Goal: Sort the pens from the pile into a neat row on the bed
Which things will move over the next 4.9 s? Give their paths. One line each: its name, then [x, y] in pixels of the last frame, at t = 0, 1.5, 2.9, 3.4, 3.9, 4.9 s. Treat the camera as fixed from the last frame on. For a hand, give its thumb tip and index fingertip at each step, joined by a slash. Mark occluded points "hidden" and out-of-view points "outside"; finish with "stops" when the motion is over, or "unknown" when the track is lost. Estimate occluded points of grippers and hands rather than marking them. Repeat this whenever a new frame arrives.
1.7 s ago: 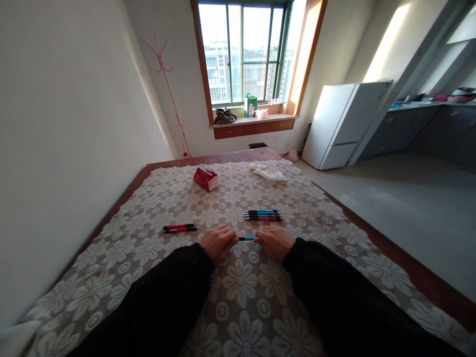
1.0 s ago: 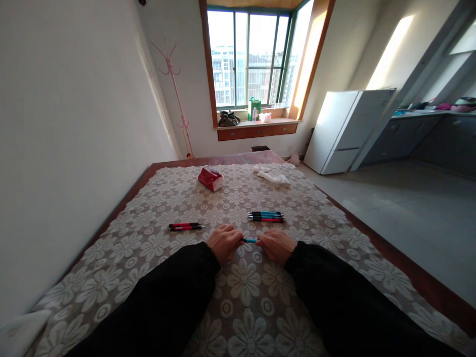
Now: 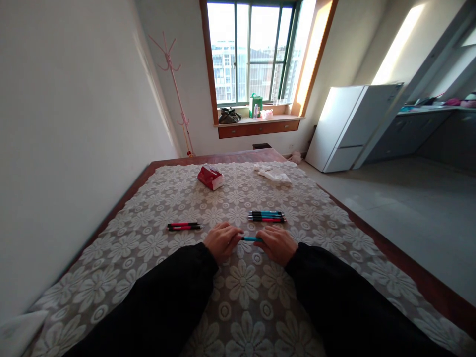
blue pen: [251, 239] [250, 241] [264, 237] [265, 236] [261, 242] [262, 234]
black pen grip section: [242, 238] [242, 241] [238, 238] [233, 231] [242, 239] [241, 236]
left hand: [243, 239]/[242, 237] [242, 237]/[236, 246] [236, 234]/[242, 235] [232, 225]/[233, 227] [243, 243]/[243, 239] [236, 243]/[242, 236]
right hand: [255, 242]/[260, 242] [259, 240]/[256, 241] [259, 239]/[258, 237] [263, 240]/[263, 239] [261, 243]/[261, 242] [268, 234]/[263, 233]

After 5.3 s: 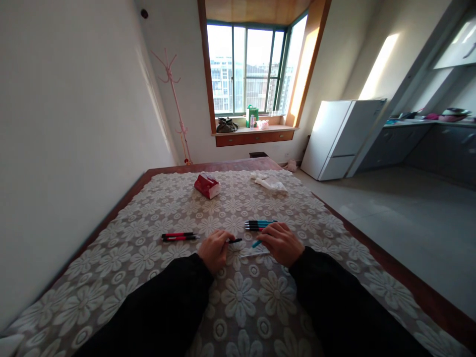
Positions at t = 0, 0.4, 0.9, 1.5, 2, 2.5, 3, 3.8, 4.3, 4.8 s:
blue pen: [257, 243] [261, 241] [258, 239] [255, 241] [255, 240] [256, 240] [257, 240] [265, 246] [260, 247] [253, 252]
thin white pen refill: [254, 255] [254, 255] [251, 250] [248, 253] [248, 253] [249, 252] [245, 249] [244, 247] [245, 249] [244, 252]
left hand: [227, 243]/[235, 242] [231, 249]/[238, 248] [236, 252]/[237, 252] [238, 251]/[238, 253] [236, 252]/[236, 253] [237, 252]/[238, 252] [231, 251]/[233, 251] [229, 247]/[230, 248] [232, 249]/[234, 250] [240, 251]/[241, 252]
right hand: [262, 241]/[257, 241] [264, 241]/[260, 239] [262, 249]/[262, 249] [256, 252]/[256, 252] [256, 247]/[252, 248] [260, 245]/[253, 245] [261, 243]/[255, 239] [263, 249]/[261, 247] [259, 249]/[258, 248] [250, 256]/[247, 252]

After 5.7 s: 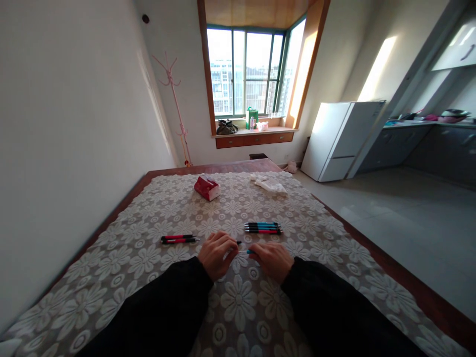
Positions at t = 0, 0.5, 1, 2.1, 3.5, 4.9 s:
blue pen: [251, 253] [247, 255] hidden [255, 250] [247, 255] [258, 242]
left hand: [236, 249]/[237, 252] [240, 253]/[239, 254] [231, 248]/[233, 250] [233, 249]/[235, 251] [243, 257]/[242, 250] [229, 244]/[233, 242]
right hand: [250, 255]/[251, 255] [247, 260]/[248, 259] [261, 248]/[253, 248] [257, 250]/[250, 249] [247, 257]/[246, 257] [259, 244]/[256, 243]

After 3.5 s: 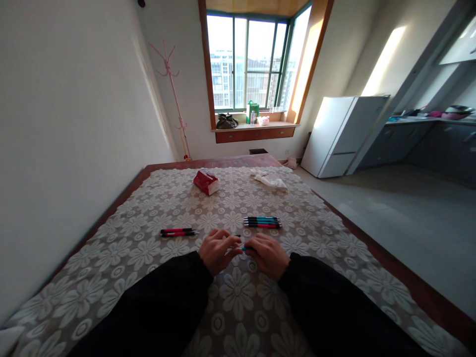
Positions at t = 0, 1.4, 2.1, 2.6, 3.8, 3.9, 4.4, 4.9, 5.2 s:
blue pen: [247, 249] [258, 236] [259, 237] [255, 241] [251, 247] stops
black pen grip section: [238, 236] [233, 236] [236, 238] [239, 241] [244, 247] [243, 245] [242, 247] [244, 244] [243, 243]
left hand: [243, 251]/[241, 244] [229, 238]/[232, 236] [233, 240]/[235, 238] [237, 244]/[238, 242] [244, 250]/[245, 244] [244, 250]/[246, 244] [246, 252]/[243, 244] [243, 247]/[241, 245] [243, 247]/[242, 243]
right hand: [247, 251]/[245, 251] [258, 238]/[255, 237] [258, 238]/[255, 237] [253, 242]/[252, 241] [248, 249]/[249, 245] stops

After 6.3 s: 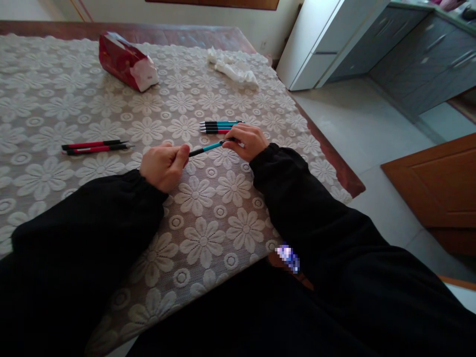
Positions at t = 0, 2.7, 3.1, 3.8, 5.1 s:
blue pen: [211, 148] [223, 136] stops
red pen: [97, 150] [112, 147] [111, 147] [179, 144] [201, 153]
black pen grip section: hidden hidden hidden [168, 122] [183, 153]
left hand: [188, 147]/[181, 168] [113, 150]/[104, 147] [112, 150]/[106, 148] [179, 141]/[177, 134] [189, 155]/[187, 155]
right hand: [221, 145]/[224, 143] [237, 134]/[240, 133] [239, 133]/[241, 133] [212, 153]/[212, 144] [211, 151]/[217, 155]

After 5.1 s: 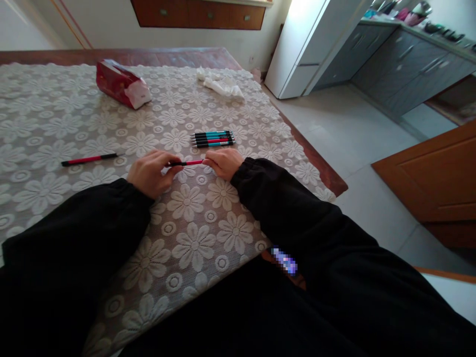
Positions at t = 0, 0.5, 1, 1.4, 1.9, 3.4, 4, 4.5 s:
red pen: [192, 163] [192, 160] [193, 162] [195, 163] [213, 158] [216, 151] stops
thin white pen refill: hidden hidden hidden hidden hidden [196, 168] [200, 164] [205, 165]
left hand: [180, 165]/[179, 165] [182, 167]/[182, 159] [182, 166]/[182, 158] [184, 167]/[183, 160] [178, 164]/[182, 161] [173, 163]/[173, 161] [180, 168]/[181, 167] [170, 164]/[174, 162]
right hand: [201, 160]/[207, 163] [202, 159]/[208, 163] [203, 160]/[207, 163] [203, 161]/[206, 164] [218, 158]/[216, 156] [225, 154]/[226, 153] [221, 160]/[221, 162] [223, 153]/[221, 152]

